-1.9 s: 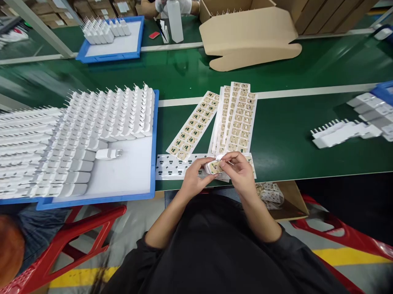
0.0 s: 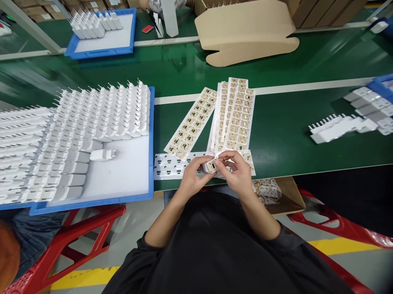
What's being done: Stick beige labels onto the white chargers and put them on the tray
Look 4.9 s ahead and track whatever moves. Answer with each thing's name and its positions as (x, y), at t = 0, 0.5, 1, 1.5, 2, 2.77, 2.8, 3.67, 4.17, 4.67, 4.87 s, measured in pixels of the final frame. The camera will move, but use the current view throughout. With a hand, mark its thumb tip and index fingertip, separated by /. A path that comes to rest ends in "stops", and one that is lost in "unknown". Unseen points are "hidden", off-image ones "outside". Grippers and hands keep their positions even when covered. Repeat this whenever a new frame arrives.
white charger: (208, 167) (210, 166) (210, 166) (210, 169) (206, 165) (208, 166) (208, 166) (209, 162) (221, 169) (314, 146) (324, 144)
left hand: (215, 172)/(213, 159) (214, 173)/(209, 160) (211, 170)/(210, 162) (209, 170)/(211, 164) (211, 171)/(204, 161) (213, 171)/(208, 161) (213, 171)/(208, 161) (208, 168)/(208, 157) (211, 173)/(212, 156) (212, 173)/(212, 158) (213, 172)/(213, 159)
right hand: (216, 161)/(219, 157) (216, 161)/(215, 157) (207, 169)/(211, 161) (212, 164)/(211, 162) (209, 168)/(208, 158) (215, 162)/(213, 162) (215, 163)/(213, 162) unknown

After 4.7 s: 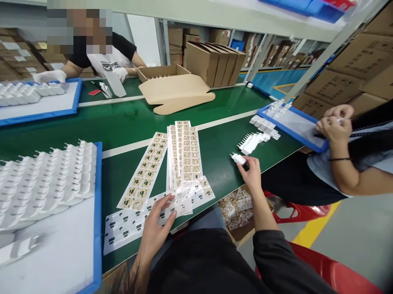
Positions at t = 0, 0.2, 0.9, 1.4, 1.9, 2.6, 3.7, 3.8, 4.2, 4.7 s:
white charger: (15, 250) (15, 250) (15, 250) (15, 250) (15, 250) (15, 250) (176, 205) (178, 206) stops
beige label: (208, 192) (208, 192) (208, 192) hidden hidden (198, 192) (188, 212) (187, 210) (183, 207) (182, 206)
white label backing sheet with dark marks: (163, 212) (163, 212) (163, 212) (162, 208) (164, 207) (160, 203) stops
left hand: (173, 211)/(170, 195) (173, 210)/(171, 196) (177, 210)/(183, 201) (202, 203)/(202, 191) (202, 204)/(202, 191) (103, 218)/(113, 200) (176, 211)/(174, 197) (180, 214)/(176, 199) stops
right hand: (238, 163)/(240, 157) (245, 159)/(248, 155) (217, 179)/(213, 174) (207, 204)/(203, 196) (209, 202)/(208, 202) (198, 191)/(198, 190) (189, 205)/(192, 204) (187, 207)/(189, 205) (183, 201)/(186, 198) (180, 200)/(184, 198)

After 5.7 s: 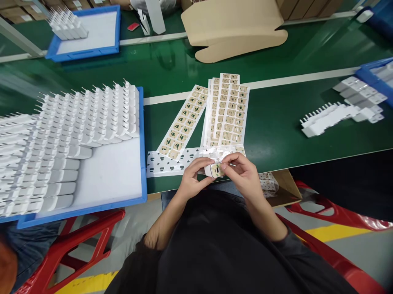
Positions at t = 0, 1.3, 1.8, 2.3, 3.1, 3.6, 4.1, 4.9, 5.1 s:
white charger: (213, 170) (212, 169) (212, 172) (210, 170) (213, 171) (210, 166) (214, 166) (289, 138) (303, 135)
beige label: (217, 170) (213, 169) (213, 172) (210, 171) (214, 171) (228, 197) hidden hidden hidden
left hand: (215, 177)/(214, 162) (213, 174)/(209, 164) (213, 175)/(210, 167) (212, 175)/(206, 166) (214, 175)/(211, 166) (213, 173)/(207, 159) (215, 174)/(206, 159) (214, 174)/(215, 160) (214, 171)/(216, 162)
right hand: (221, 165)/(223, 164) (210, 173)/(214, 162) (215, 167)/(215, 165) (214, 169)/(212, 164) (218, 165)/(218, 164) (231, 190)/(232, 192) unknown

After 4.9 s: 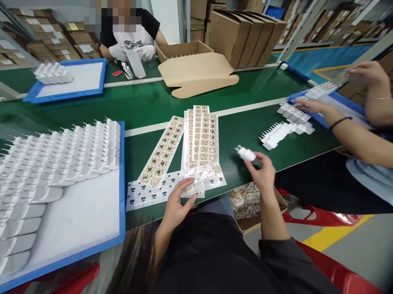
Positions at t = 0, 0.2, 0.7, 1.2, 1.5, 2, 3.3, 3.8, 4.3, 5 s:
white charger: (247, 154) (259, 149) stops
white charger: (48, 194) (48, 194) (48, 194) (48, 194) (48, 194) (48, 194) (48, 194) (48, 194) (45, 194) (184, 188)
beige label: (217, 169) (217, 169) (219, 170) (222, 171) (224, 172) (234, 199) hidden hidden hidden (196, 198)
left hand: (193, 195)/(192, 181) (193, 192)/(194, 182) (210, 178)/(210, 167) (210, 177)/(210, 168) (210, 177)/(210, 168) (217, 186)/(218, 175) (175, 192)/(177, 178) (50, 199)/(18, 191) (51, 199)/(43, 190) (180, 195)/(176, 183)
right hand: (245, 161)/(251, 154) (257, 153)/(265, 149) (217, 170)/(212, 164) (213, 169)/(211, 167) (227, 174)/(226, 175) (241, 202)/(240, 204) unknown

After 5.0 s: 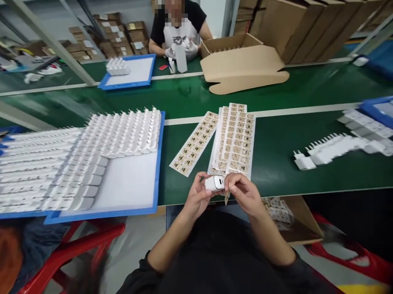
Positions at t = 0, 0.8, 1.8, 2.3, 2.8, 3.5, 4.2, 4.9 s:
white charger: (214, 183) (223, 182) (220, 185) (220, 185) (220, 186) (219, 185) (218, 183) (220, 186)
beige label: (227, 196) (229, 183) (223, 185) (223, 184) (223, 184) (221, 184) (219, 183) (220, 186)
left hand: (211, 189)/(206, 177) (227, 190)/(227, 168) (227, 193)/(222, 178) (227, 193)/(223, 178) (227, 193)/(223, 178) (227, 192)/(223, 178) (223, 189)/(217, 177) (224, 189)/(221, 181)
right hand: (232, 186)/(229, 188) (233, 175)/(233, 177) (230, 179)/(230, 173) (229, 180)/(230, 173) (229, 179)/(230, 174) (226, 181)/(228, 173) (218, 187)/(220, 176) (222, 181)/(222, 180)

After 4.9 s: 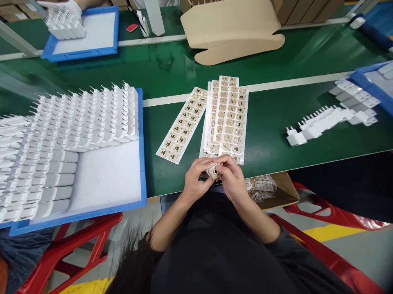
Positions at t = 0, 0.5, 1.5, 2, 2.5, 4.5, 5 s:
white charger: (213, 171) (211, 169) (213, 171) (208, 165) (210, 164) hidden hidden
beige label: (214, 171) (211, 169) (214, 171) (235, 195) hidden hidden hidden
left hand: (218, 173)/(215, 166) (216, 174)/(208, 163) (218, 174)/(215, 165) (215, 171)/(206, 159) (213, 169)/(211, 157) unknown
right hand: (216, 166)/(215, 165) (214, 173)/(211, 160) (221, 165)/(220, 165) (238, 193)/(238, 196) (280, 176)/(277, 178) (163, 173)/(143, 176) unknown

